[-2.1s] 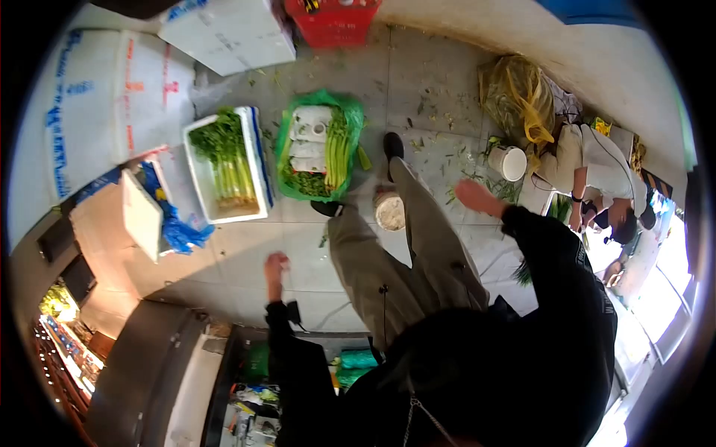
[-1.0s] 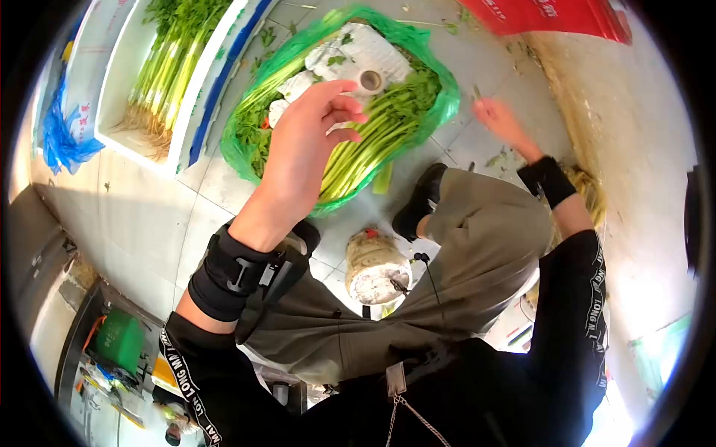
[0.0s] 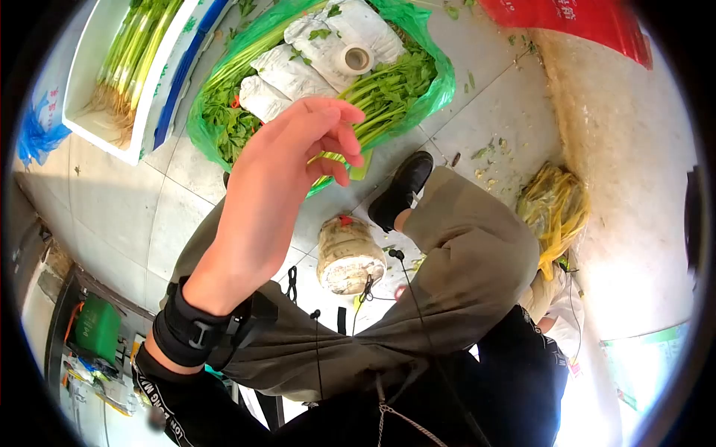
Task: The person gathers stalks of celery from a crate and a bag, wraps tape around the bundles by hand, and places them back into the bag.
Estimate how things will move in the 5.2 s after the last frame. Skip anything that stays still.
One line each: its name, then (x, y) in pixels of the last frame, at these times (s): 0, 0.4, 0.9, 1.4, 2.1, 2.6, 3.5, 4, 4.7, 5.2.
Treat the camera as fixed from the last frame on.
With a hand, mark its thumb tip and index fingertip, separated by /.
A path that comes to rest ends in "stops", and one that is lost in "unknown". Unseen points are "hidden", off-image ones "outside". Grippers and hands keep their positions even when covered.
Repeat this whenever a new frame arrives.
celery bunch with roots: (378, 98) (378, 98) (378, 98) (378, 98) (378, 98) (378, 98) (378, 98) (327, 144) (326, 145) (321, 150)
right hand: (486, 245)/(489, 233) (491, 230)/(493, 220) (506, 247)/(508, 239) (499, 247)/(500, 240) (576, 118)/(573, 113) (428, 109)/(419, 90) (338, 136)/(321, 119) (336, 150)/(320, 122) (338, 154)/(319, 127) (337, 157)/(317, 125)

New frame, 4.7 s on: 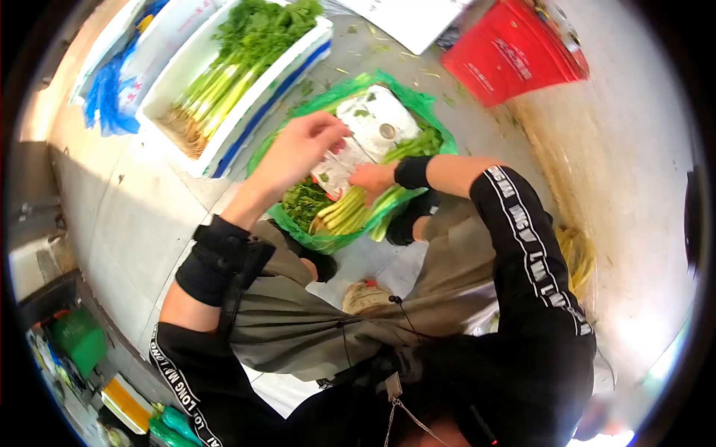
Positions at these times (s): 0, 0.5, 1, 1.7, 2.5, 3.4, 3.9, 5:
celery bunch with roots: (360, 199) (356, 203) (356, 197) (345, 147) (321, 71) (281, 76) (256, 78) (217, 83)
single celery stalk: hidden hidden hidden hidden (352, 204) (324, 198) (333, 189) (300, 142)
left hand: (344, 127)/(349, 135) (339, 152)/(340, 159) (337, 144)/(340, 151) (296, 113)/(304, 126) (315, 35)/(326, 40) (258, 39)/(276, 41) (221, 43)/(232, 42) (179, 49)/(194, 45)
right hand: (370, 205)/(356, 184) (370, 206)/(354, 182) (368, 199)/(357, 181) (362, 157)/(357, 135) (339, 99)/(341, 58) (340, 194)/(326, 190) (333, 210)/(329, 208) (339, 111)/(326, 103)

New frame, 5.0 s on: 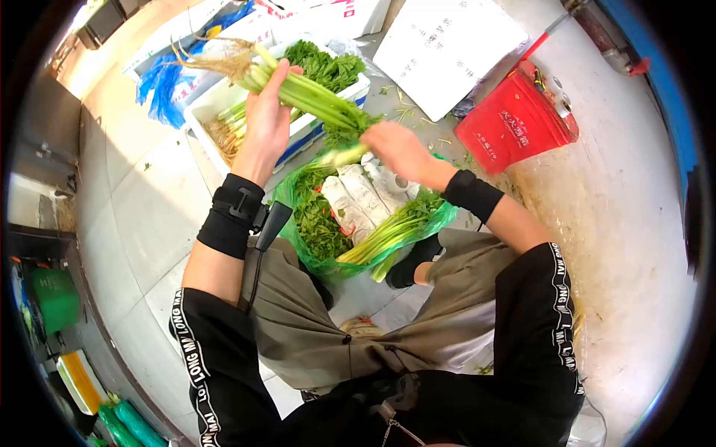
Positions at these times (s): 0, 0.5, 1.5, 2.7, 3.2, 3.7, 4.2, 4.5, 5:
celery bunch with roots: (302, 95) (349, 107) (354, 141) (353, 143) (357, 146) (358, 151) (357, 157) (358, 152) (353, 146)
single celery stalk: (350, 154) (362, 54) hidden hidden hidden hidden hidden hidden hidden
left hand: (282, 60)/(289, 62) (340, 62)/(343, 67) (366, 84)/(358, 88) (365, 94)/(359, 90) (376, 108)/(368, 102) (381, 115)/(372, 106) (381, 119)/(372, 103) (377, 107)/(369, 98) (368, 95)/(360, 95)
right hand: (375, 146)/(366, 138) (362, 84)/(365, 82) (356, 120)/(367, 114) (361, 117)/(377, 110) (385, 91)/(388, 79) (408, 81)/(409, 74) (469, 42)/(474, 38) (411, 97)/(411, 88) (366, 119)/(369, 109)

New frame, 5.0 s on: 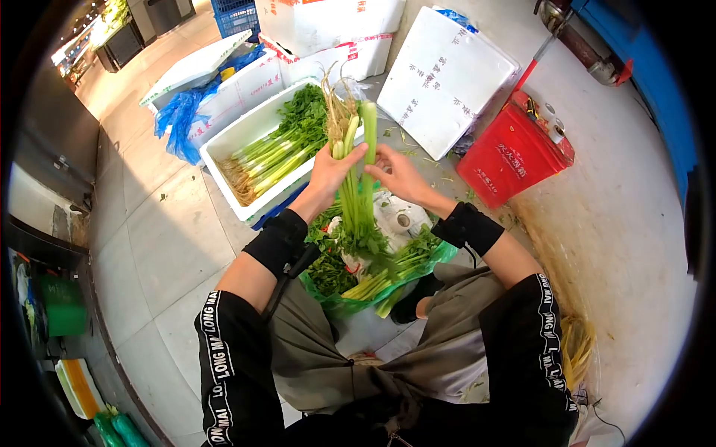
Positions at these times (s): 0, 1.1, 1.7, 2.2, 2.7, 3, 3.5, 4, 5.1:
celery bunch with roots: (354, 190) (355, 190) (360, 194) (362, 194) (356, 195) (363, 197) (362, 195) (360, 198) (367, 199)
left hand: (365, 143)/(358, 143) (359, 125)/(354, 126) (362, 133)/(361, 134) (381, 150)/(369, 140) (372, 152)/(364, 146) (383, 162)/(377, 157) (383, 162)/(376, 159) (378, 155)/(367, 144) (385, 166)/(379, 154)
right hand: (364, 165)/(367, 155) (356, 180)/(354, 160) (362, 170)/(365, 162) (367, 173)/(378, 167) (382, 139)/(382, 127) (390, 134)/(390, 125) (423, 133)/(428, 122) (366, 152)/(374, 139) (367, 152)/(381, 128)

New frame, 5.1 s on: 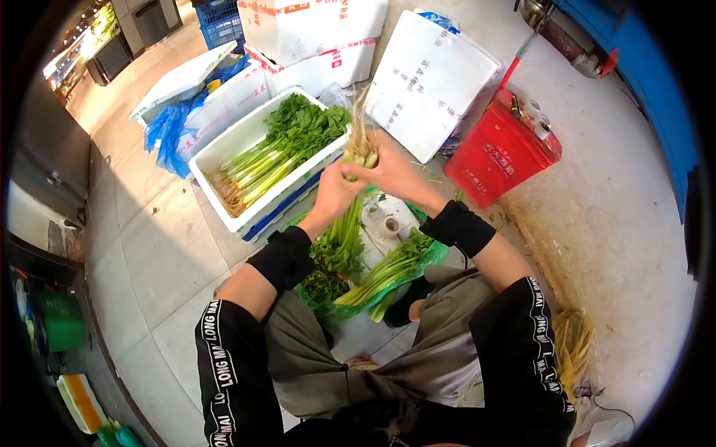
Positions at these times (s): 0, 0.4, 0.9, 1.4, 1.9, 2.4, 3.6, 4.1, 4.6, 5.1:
celery bunch with roots: (350, 207) (364, 200) (375, 170) (325, 167) (333, 172) (345, 193) (361, 208) (354, 201) (349, 198) (356, 203)
white tape roll: (390, 225) (390, 225) (390, 225) (392, 224) (387, 215) (394, 183) (395, 195) (394, 188) (398, 187) (404, 178)
left hand: (368, 173)/(361, 162) (385, 184)/(373, 160) (387, 186)/(380, 178) (350, 167)/(338, 178) (356, 179)/(349, 179) (371, 191)/(365, 190) (382, 205)/(380, 191) (378, 191)/(379, 181) (373, 182)/(371, 179) (382, 196)/(383, 185)
right hand: (348, 161)/(361, 136) (356, 148)/(367, 128) (383, 122)/(395, 109) (396, 235)/(397, 221) (383, 218)/(389, 212) (381, 171)/(380, 161) (380, 179)/(378, 172) (382, 198)/(388, 161) (384, 193)/(387, 171) (395, 175)/(395, 170)

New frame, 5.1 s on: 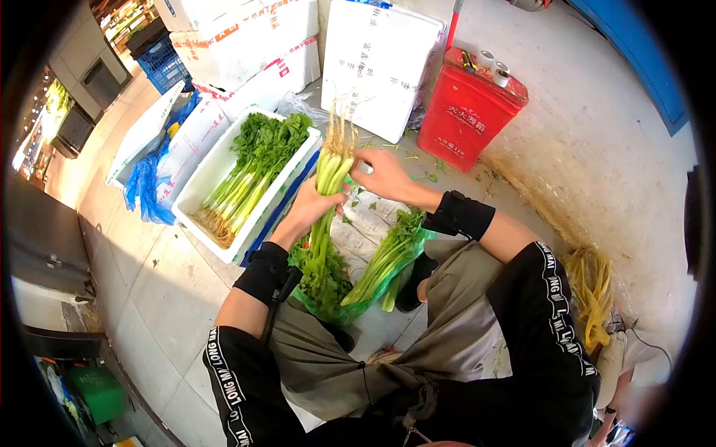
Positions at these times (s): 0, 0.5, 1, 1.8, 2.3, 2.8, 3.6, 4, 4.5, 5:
celery bunch with roots: (323, 207) (327, 204) (328, 206) (313, 197) (329, 181) (348, 210) (334, 223) (317, 200) (321, 214) (331, 233)
white tape roll: (364, 169) (364, 171) (360, 177) (356, 179) (354, 176) (357, 195) (363, 175) (357, 184) (336, 198) (360, 175)
left hand: (346, 192)/(345, 181) (350, 194)/(348, 179) (348, 194)/(347, 178) (331, 183)/(329, 171) (347, 175)/(340, 160) (379, 217)/(373, 186) (358, 230)/(357, 219) (337, 195)/(332, 185) (352, 202)/(345, 182) (360, 239)/(355, 223)
right hand: (353, 168)/(352, 163) (352, 174)/(356, 165) (351, 181)/(354, 161) (345, 180)/(349, 188) (352, 190)/(353, 164) (354, 199)/(369, 194) (375, 199)/(366, 185) (350, 198)/(358, 171) (336, 209)/(329, 188) (355, 162)/(343, 177)

